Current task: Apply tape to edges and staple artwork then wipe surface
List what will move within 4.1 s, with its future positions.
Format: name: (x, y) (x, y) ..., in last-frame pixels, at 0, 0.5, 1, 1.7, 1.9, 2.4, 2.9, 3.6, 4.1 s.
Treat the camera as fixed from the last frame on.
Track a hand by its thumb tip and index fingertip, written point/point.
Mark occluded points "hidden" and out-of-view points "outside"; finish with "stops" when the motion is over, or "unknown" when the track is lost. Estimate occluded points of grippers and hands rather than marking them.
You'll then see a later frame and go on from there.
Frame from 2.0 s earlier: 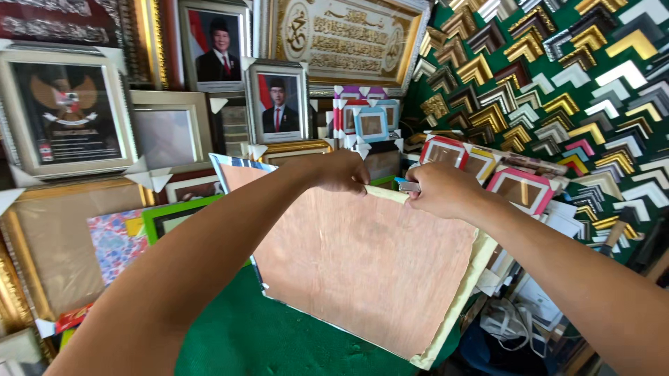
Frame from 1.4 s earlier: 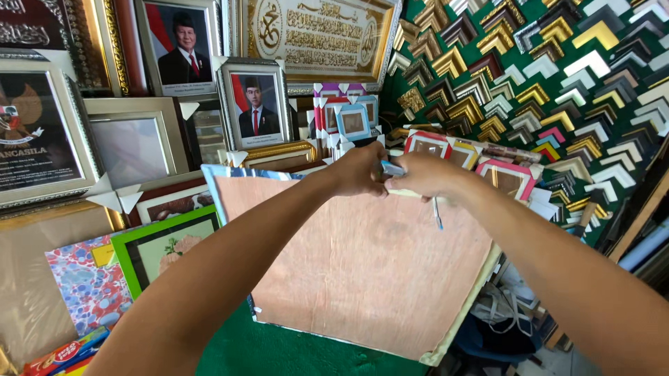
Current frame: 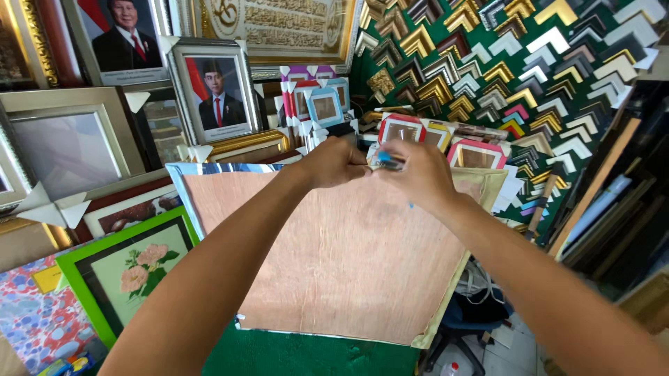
wave artwork on plywood board: (334, 256) (329, 253) (325, 251) (322, 250) (324, 252) (320, 259) (353, 312) outside outside
blue and silver stapler: (391, 162) (398, 205) (387, 203) (379, 173) (383, 170) (440, 131) (368, 219) outside outside
left hand: (366, 175)/(371, 174) (366, 175)/(375, 168) (366, 175)/(377, 167) (367, 172)/(379, 162) (368, 173)/(378, 165) (370, 180)/(379, 172) (331, 235)/(319, 216) outside outside
right hand: (376, 175)/(381, 154) (395, 173)/(385, 176) (379, 185)/(378, 180) (375, 182)/(386, 180) (387, 179)/(391, 178) (415, 142)/(434, 131) (372, 255)/(379, 236) outside outside

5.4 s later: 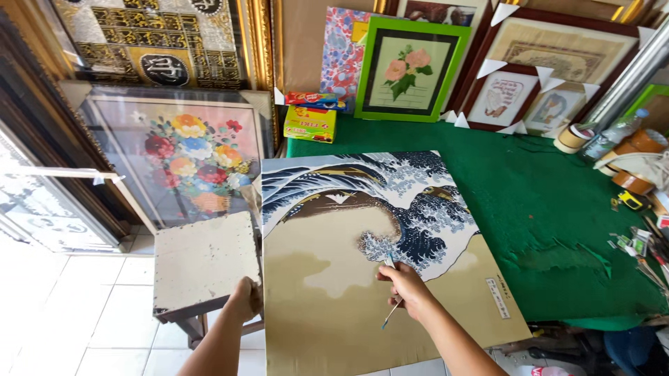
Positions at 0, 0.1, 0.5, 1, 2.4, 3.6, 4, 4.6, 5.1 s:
wave artwork on plywood board: (371, 251) (373, 250) (380, 253) (379, 252) (383, 248) (657, 189) (647, 175) (660, 173) (638, 167)
blue and silver stapler: (394, 280) (391, 281) (390, 285) (390, 296) (413, 280) outside outside outside outside
left hand: (256, 281)/(253, 287) (248, 273)/(248, 282) (250, 254)/(264, 255) (265, 248)/(274, 256) (275, 250)/(278, 243) outside outside outside outside
right hand: (381, 267)/(382, 270) (380, 269)/(381, 271) (378, 275)/(380, 275) (377, 284)/(379, 288) (399, 265)/(398, 267) outside outside outside outside

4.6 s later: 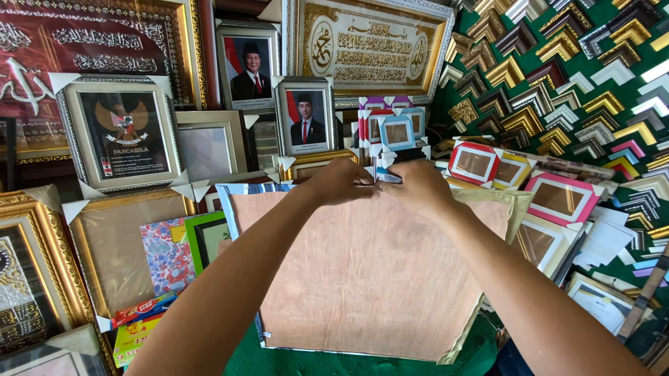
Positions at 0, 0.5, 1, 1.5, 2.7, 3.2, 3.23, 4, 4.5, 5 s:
wave artwork on plywood board: (366, 274) (359, 273) (359, 271) (359, 272) (350, 273) (353, 274) (352, 276) (348, 266) stops
blue and silver stapler: (389, 178) (385, 182) (381, 176) (378, 185) (377, 187) (380, 187) (381, 187) (381, 203) (377, 207) (392, 226)
right hand: (379, 187)/(385, 185) (378, 194)/(379, 184) (375, 185)/(378, 183) (375, 192)/(375, 174) (372, 195)/(382, 197) (379, 204)/(388, 201) (380, 203)/(388, 201) (379, 203)/(380, 193) (370, 208)/(376, 198) (395, 192)/(380, 207)

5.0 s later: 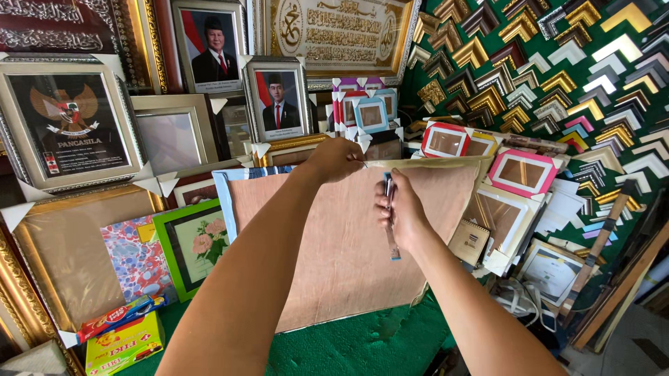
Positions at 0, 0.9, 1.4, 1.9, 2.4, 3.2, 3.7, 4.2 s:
wave artwork on plywood board: (343, 245) (340, 246) (340, 248) (353, 267) (295, 358) outside outside outside
blue and silver stapler: (390, 207) (367, 164) (377, 184) (382, 169) (202, 262) outside outside outside
left hand: (361, 165)/(365, 161) (357, 164)/(361, 159) (361, 167)/(364, 161) (349, 179)/(346, 177) (178, 229)/(204, 262) outside outside outside
right hand: (392, 171)/(377, 188) (368, 177)/(374, 177) (374, 181)/(380, 176) (387, 191)/(390, 183) (204, 327)/(234, 288) outside outside outside

